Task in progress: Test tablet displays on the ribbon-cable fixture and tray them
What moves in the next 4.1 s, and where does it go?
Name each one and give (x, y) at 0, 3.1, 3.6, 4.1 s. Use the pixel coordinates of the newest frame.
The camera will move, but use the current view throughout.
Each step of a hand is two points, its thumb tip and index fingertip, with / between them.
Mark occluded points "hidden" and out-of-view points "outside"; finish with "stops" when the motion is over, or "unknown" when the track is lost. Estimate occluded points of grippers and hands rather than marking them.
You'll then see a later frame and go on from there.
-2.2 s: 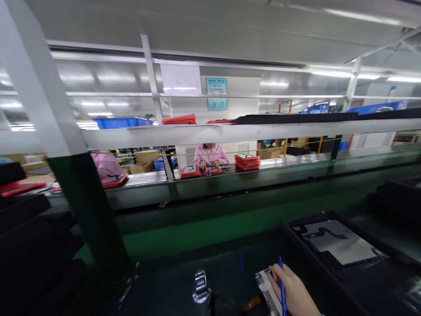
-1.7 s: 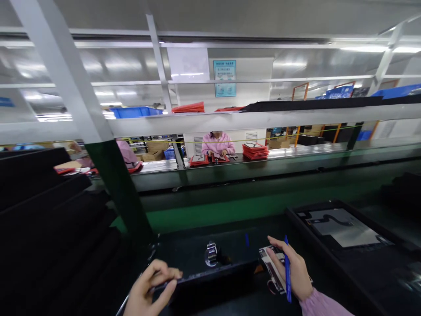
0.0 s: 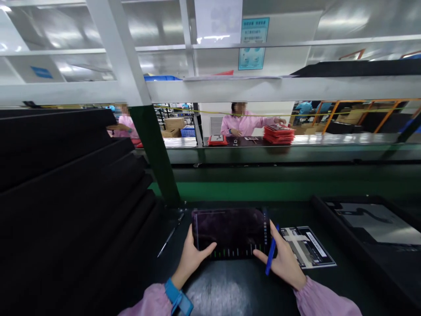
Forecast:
blue pen: (272, 250) hidden (262, 237) (274, 238)

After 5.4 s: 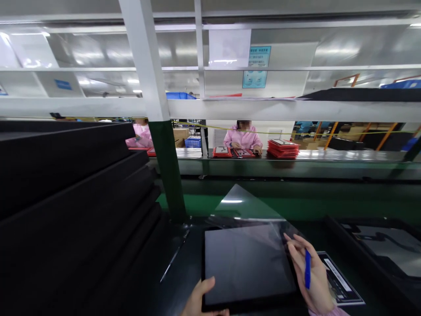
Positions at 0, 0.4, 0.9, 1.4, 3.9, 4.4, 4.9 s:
tablet display panel: (247, 265) (248, 266) (242, 266) (244, 265) outside outside outside
blue pen: (308, 268) (313, 269) (335, 297) (255, 272) outside outside outside
right hand: (291, 244)/(291, 237) (297, 245)/(295, 243) (305, 260)/(289, 246) (242, 258)/(239, 253) outside (324, 294)/outside (296, 289)/outside

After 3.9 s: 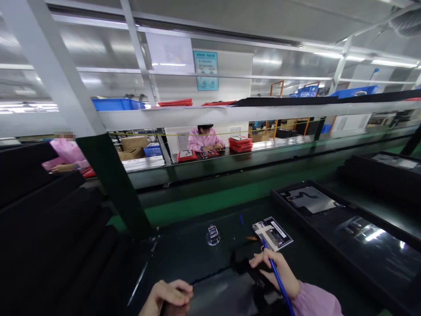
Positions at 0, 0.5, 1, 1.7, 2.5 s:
blue pen: (278, 277) (287, 265) (268, 259) (277, 260) (259, 266)
right hand: (251, 263)/(270, 266) (262, 242)/(268, 258) (247, 247)/(259, 265) (255, 243)/(256, 257) (249, 258)/(248, 263)

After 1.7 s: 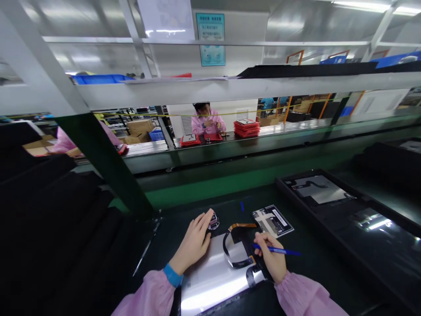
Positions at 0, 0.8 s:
blue pen: (276, 250) (256, 254)
left hand: (205, 233)/(213, 212) (242, 257)/(242, 253)
right hand: (254, 232)/(255, 244) (247, 246)/(245, 251)

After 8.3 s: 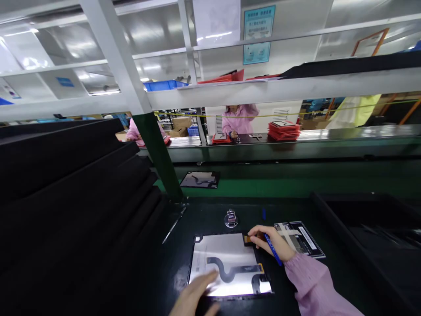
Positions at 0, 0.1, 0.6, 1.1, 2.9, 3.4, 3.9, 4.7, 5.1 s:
tablet display panel: (228, 264) (228, 264) (228, 264) (228, 264) (228, 264) (228, 264) (228, 263) (236, 257) (236, 245)
blue pen: (273, 249) (272, 247) (273, 247) (271, 251) (306, 241) (298, 240) (298, 238) (295, 239) (297, 244)
left hand: (210, 295)/(217, 265) (211, 285)/(219, 256) (236, 247)/(232, 252) (252, 242)/(247, 252) unknown
right hand: (247, 237)/(248, 237) (247, 236)/(248, 234) (250, 234)/(251, 228) (251, 240)/(249, 230) (294, 222)/(290, 224) (291, 232)/(284, 228) (291, 232)/(284, 226) (290, 227)/(284, 226) (281, 232)/(279, 223)

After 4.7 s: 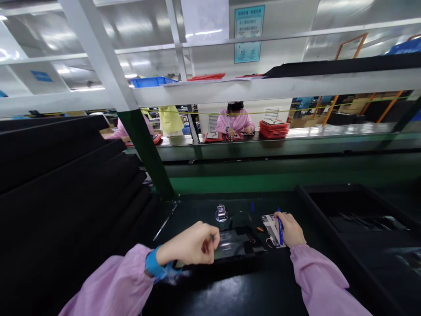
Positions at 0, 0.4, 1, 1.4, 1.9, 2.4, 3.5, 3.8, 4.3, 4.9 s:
tablet display panel: (224, 247) (223, 235) (218, 221) (219, 219) (218, 219) (218, 216) (219, 215) (222, 227) (225, 232) (228, 223)
blue pen: (280, 228) (279, 232) (256, 230) (255, 229) (252, 228) (253, 229) (258, 230) (265, 230) (270, 233) (283, 237)
left hand: (207, 261)/(210, 250) (212, 232)/(205, 210) (211, 213)/(205, 203) (210, 209)/(212, 208) (199, 209)/(210, 213) (193, 207)/(190, 194) (200, 221)/(191, 207) (194, 219)/(193, 214) (187, 217)/(187, 221) (193, 234)/(199, 217)
right hand: (276, 218)/(271, 217) (265, 221)/(264, 214) (245, 220)/(250, 217) (240, 221)/(249, 215) (243, 216)/(247, 214) (243, 216)/(248, 216) (246, 221)/(249, 214) (247, 219)/(255, 216) (251, 221)/(260, 220) (260, 221)/(271, 224)

